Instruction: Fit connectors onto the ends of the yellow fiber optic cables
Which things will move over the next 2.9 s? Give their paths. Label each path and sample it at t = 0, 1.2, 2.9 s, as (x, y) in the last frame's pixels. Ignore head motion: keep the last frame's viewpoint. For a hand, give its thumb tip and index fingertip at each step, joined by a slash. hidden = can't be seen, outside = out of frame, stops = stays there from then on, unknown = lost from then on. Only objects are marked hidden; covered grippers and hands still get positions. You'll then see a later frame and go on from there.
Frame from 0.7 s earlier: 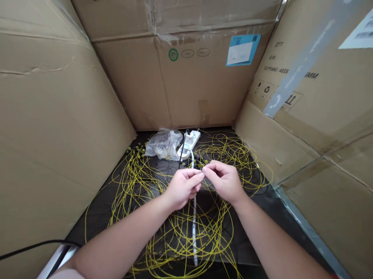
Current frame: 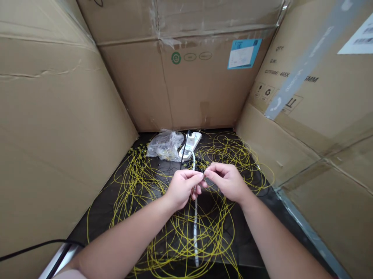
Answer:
yellow fiber optic cable: (190, 205) (194, 208) (186, 218)
left hand: (204, 174)/(207, 178) (210, 186)/(211, 194) (199, 195)/(203, 199)
right hand: (206, 172)/(206, 178) (210, 163)/(206, 166) unknown

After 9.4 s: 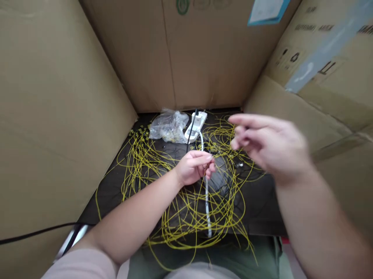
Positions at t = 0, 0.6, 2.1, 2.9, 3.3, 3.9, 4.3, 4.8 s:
yellow fiber optic cable: (202, 184) (203, 177) (202, 181) stops
left hand: (213, 159)/(214, 162) (212, 151)/(214, 156) stops

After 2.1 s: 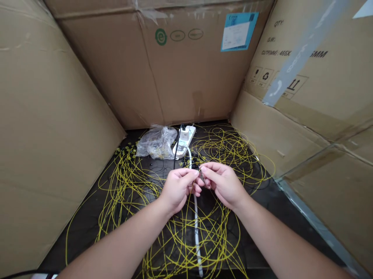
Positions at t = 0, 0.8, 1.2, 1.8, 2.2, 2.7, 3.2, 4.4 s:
right hand: (202, 169)/(200, 169) (200, 172)/(196, 165) (207, 165)/(204, 161) (202, 171)/(197, 167) (202, 171)/(196, 166) (203, 168)/(201, 161) (207, 166)/(205, 166) (205, 168)/(204, 166)

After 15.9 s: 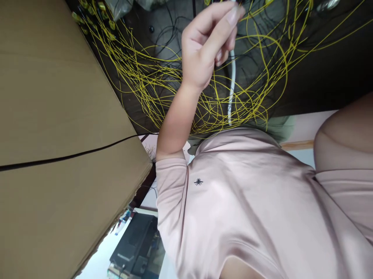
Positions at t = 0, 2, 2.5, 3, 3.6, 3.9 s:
yellow fiber optic cable: (214, 78) (215, 90) (217, 92) (212, 89) (212, 94) (213, 94)
small black connector: hidden (242, 15) (244, 25) (235, 22) (239, 23) (245, 27)
left hand: (233, 18)/(242, 14) (238, 23)/(240, 21) (238, 23)/(240, 24) (233, 21)/(234, 28) (241, 27)/(242, 37) (247, 28)/(245, 38)

